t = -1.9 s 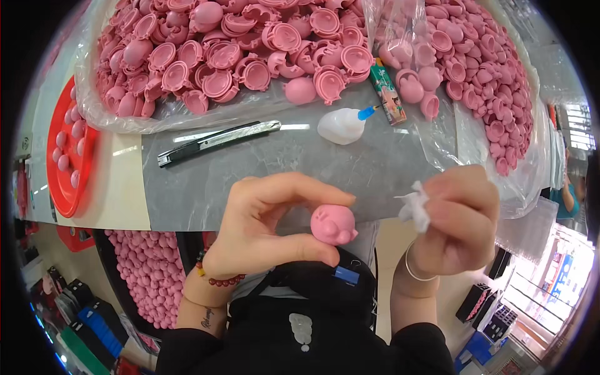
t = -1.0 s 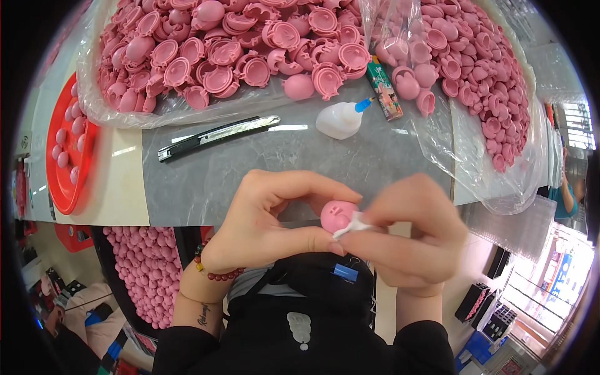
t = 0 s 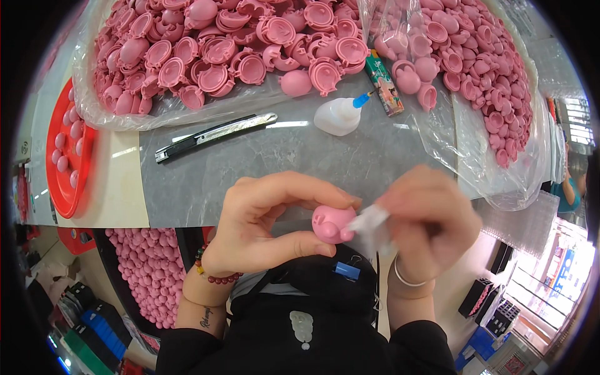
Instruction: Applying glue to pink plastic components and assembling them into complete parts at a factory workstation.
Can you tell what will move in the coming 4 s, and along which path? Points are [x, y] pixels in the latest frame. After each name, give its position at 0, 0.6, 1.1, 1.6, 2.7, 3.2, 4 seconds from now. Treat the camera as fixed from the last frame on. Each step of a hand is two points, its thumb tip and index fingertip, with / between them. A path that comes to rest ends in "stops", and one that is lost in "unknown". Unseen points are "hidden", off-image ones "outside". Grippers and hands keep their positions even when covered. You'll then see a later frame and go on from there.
pink plastic toy figure: [334, 224] [334, 226] [327, 224] [333, 232] [327, 221] [320, 219] [323, 224]
white tissue: [371, 226] [386, 229] [378, 225] [371, 220] [359, 207] [392, 210] [405, 194]
left hand: [336, 259]/[337, 203] [337, 259]/[335, 208] [331, 240]/[316, 204] [334, 260]/[340, 218] [314, 232]/[341, 196] [322, 236]/[321, 190] [320, 249]/[326, 197]
right hand: [398, 208]/[395, 200] [382, 230]/[379, 207] [374, 229]/[387, 217] [353, 241]/[351, 242] [362, 207]/[359, 211] [389, 211]/[408, 203] [404, 197]/[424, 187]

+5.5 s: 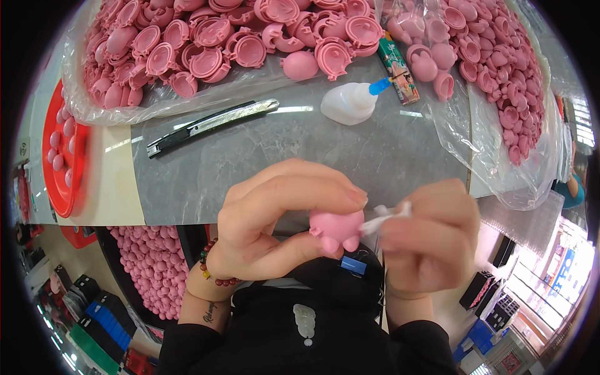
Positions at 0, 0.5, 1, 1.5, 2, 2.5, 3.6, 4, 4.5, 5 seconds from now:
pink plastic toy figure: [337, 228] [336, 211] [338, 210] [334, 204] [330, 207] [326, 203] [335, 209] [329, 211] [333, 216] [337, 217]
white tissue: [384, 220] [349, 227] [358, 217] [343, 222] [356, 216] [375, 228] [384, 232] [357, 241] [376, 215] [369, 223]
left hand: [346, 250]/[335, 203] [341, 234]/[332, 185] [346, 233]/[338, 183] [339, 227]/[324, 194] [339, 232]/[312, 192] [342, 249]/[314, 182] [349, 254]/[319, 188] [341, 248]/[319, 185] [345, 240]/[332, 195] [337, 233]/[330, 203]
right hand: [369, 231]/[385, 226] [345, 234]/[352, 219] [351, 225]/[369, 204] [348, 219]/[357, 216] [363, 214]/[368, 210] [362, 224]/[376, 218] [381, 221]/[390, 220] [358, 241]/[373, 236] [368, 225]/[389, 218] [359, 230]/[382, 247]

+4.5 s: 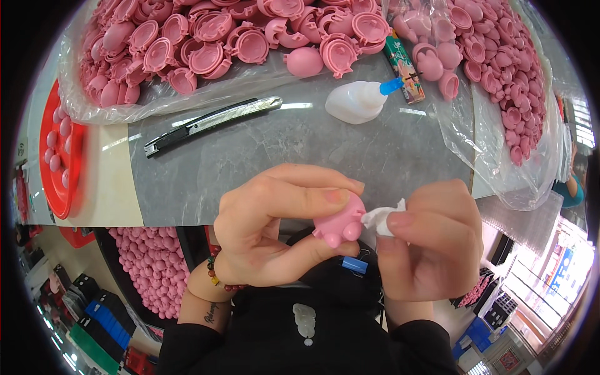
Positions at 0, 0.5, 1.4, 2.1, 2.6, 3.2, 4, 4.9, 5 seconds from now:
pink plastic toy figure: [339, 218] [343, 219] [340, 216] [332, 222] [232, 263] [198, 159] [323, 250] [331, 235] [330, 234]
white tissue: [383, 217] [376, 225] [380, 230] [408, 214] [439, 220] [449, 231] [397, 228] [384, 242] [390, 235]
left hand: [350, 243]/[338, 197] [342, 234]/[337, 205] [347, 239]/[332, 196] [343, 265]/[331, 192] [318, 215]/[302, 163] [187, 170]/[190, 123] [351, 310]/[322, 203] [325, 283]/[344, 202] [321, 279]/[342, 201]
right hand: [375, 227]/[397, 221] [365, 232]/[389, 250] [377, 227]/[400, 237] [416, 220]/[441, 237] [456, 226]/[466, 244] [465, 236]/[478, 247] [418, 226]/[447, 229] [390, 246]/[419, 255] [401, 236]/[425, 246]

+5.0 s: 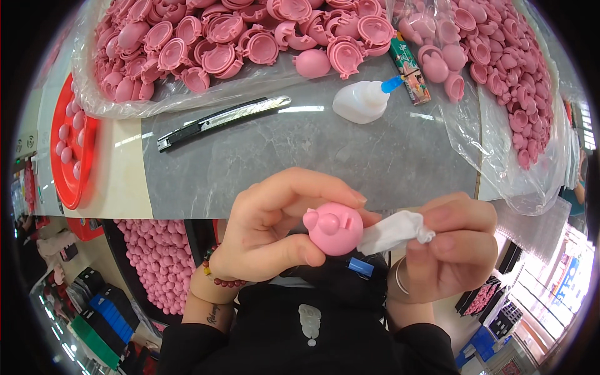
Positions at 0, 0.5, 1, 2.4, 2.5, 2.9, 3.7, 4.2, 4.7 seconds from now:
pink plastic toy figure: [335, 229] [283, 207] [71, 126] [62, 155] stops
white tissue: [394, 232] [374, 93] stops
glue bottle with blue nozzle: [362, 101] [362, 101] [423, 139] [515, 219] [502, 253] [468, 265] [472, 259] [486, 254] [515, 212]
pink rimmed half shell: [172, 54] [172, 54] [172, 54] [358, 184] [361, 185] [364, 191] [363, 196] [361, 197] [353, 193]
left hand: [323, 272]/[347, 197] [288, 222]/[319, 194] [71, 138]/[75, 131] [348, 208]/[354, 145] [346, 213]/[352, 146] [369, 222]/[345, 144] [349, 229]/[358, 160] [348, 227]/[356, 163] [349, 231]/[349, 160]
right hand: [405, 233]/[429, 242] [401, 158]/[430, 104] [405, 142]/[409, 113] [490, 303]/[479, 180] [465, 342]/[478, 211] [437, 361]/[441, 219] [437, 356]/[444, 208] [457, 341]/[460, 198] [500, 265]/[504, 165]

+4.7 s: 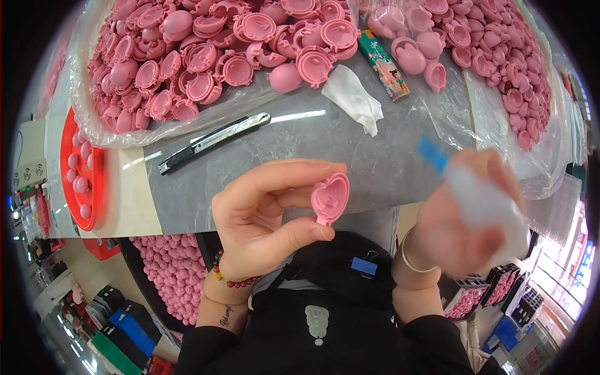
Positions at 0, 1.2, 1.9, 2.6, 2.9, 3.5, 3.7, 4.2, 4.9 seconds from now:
glue bottle with blue nozzle: [483, 203] [397, 106] stops
pink rimmed half shell: [331, 198] [299, 177] [333, 205] [330, 202] [330, 205] [322, 201] [302, 194] [333, 256] [332, 243]
pink domed half shell: hidden [457, 107] [348, 204] [334, 204] [334, 207] [328, 203] [302, 195] [335, 255] [333, 241]
left hand: [330, 234]/[320, 168] [279, 210]/[285, 131] [329, 240]/[321, 174] [327, 234]/[325, 181] [333, 238]/[324, 178] [317, 230]/[323, 171] [288, 230]/[315, 157] [336, 293]/[344, 219] [347, 277]/[344, 223]
right hand: [483, 259]/[481, 151] [463, 119]/[461, 98] [350, 214]/[360, 181] [327, 195]/[327, 194] [330, 198]/[330, 196] [318, 215]/[341, 186] [366, 263]/[399, 172] [327, 294]/[301, 230] [387, 126]/[415, 82]

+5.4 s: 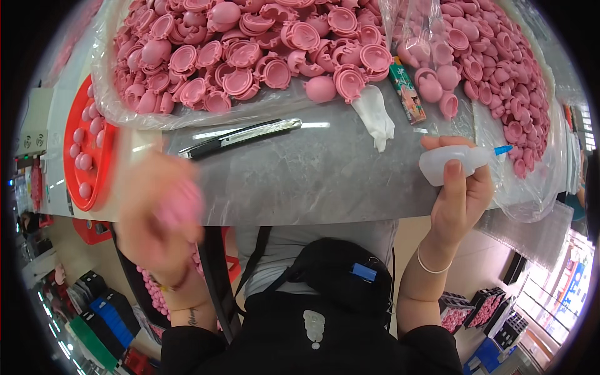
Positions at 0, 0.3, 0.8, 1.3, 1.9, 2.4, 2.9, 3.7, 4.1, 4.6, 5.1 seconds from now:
glue bottle with blue nozzle: [454, 163] [451, 159] [457, 170] [399, 209] [478, 215] [431, 274] [432, 276] [442, 265] [457, 255] [465, 147] [421, 130]
pink rimmed half shell: [180, 204] [131, 197] [86, 190] stops
pink domed half shell: [182, 202] [132, 196] [86, 190] stops
pink rimmed half shell: [193, 91] [193, 91] [181, 135] [340, 196] [346, 190] [351, 200] [349, 201] [350, 204] [347, 203] [339, 200] [331, 195]
left hand: [196, 207]/[175, 167] [97, 148]/[90, 136] [193, 150]/[180, 123] [339, 229]/[344, 196] [331, 219]/[340, 155] [332, 230]/[343, 168] [333, 233]/[341, 169] [343, 240]/[335, 167] [334, 238]/[339, 174] [337, 232]/[335, 174] [310, 229]/[321, 158]
right hand: [458, 160]/[448, 139] [444, 157]/[442, 134] [448, 171]/[441, 144] [407, 237]/[368, 187] [474, 269]/[471, 167] [410, 359]/[407, 232] [412, 357]/[407, 235] [430, 344]/[425, 218] [444, 334]/[430, 218] [471, 159]/[477, 129] [488, 135]/[508, 111]

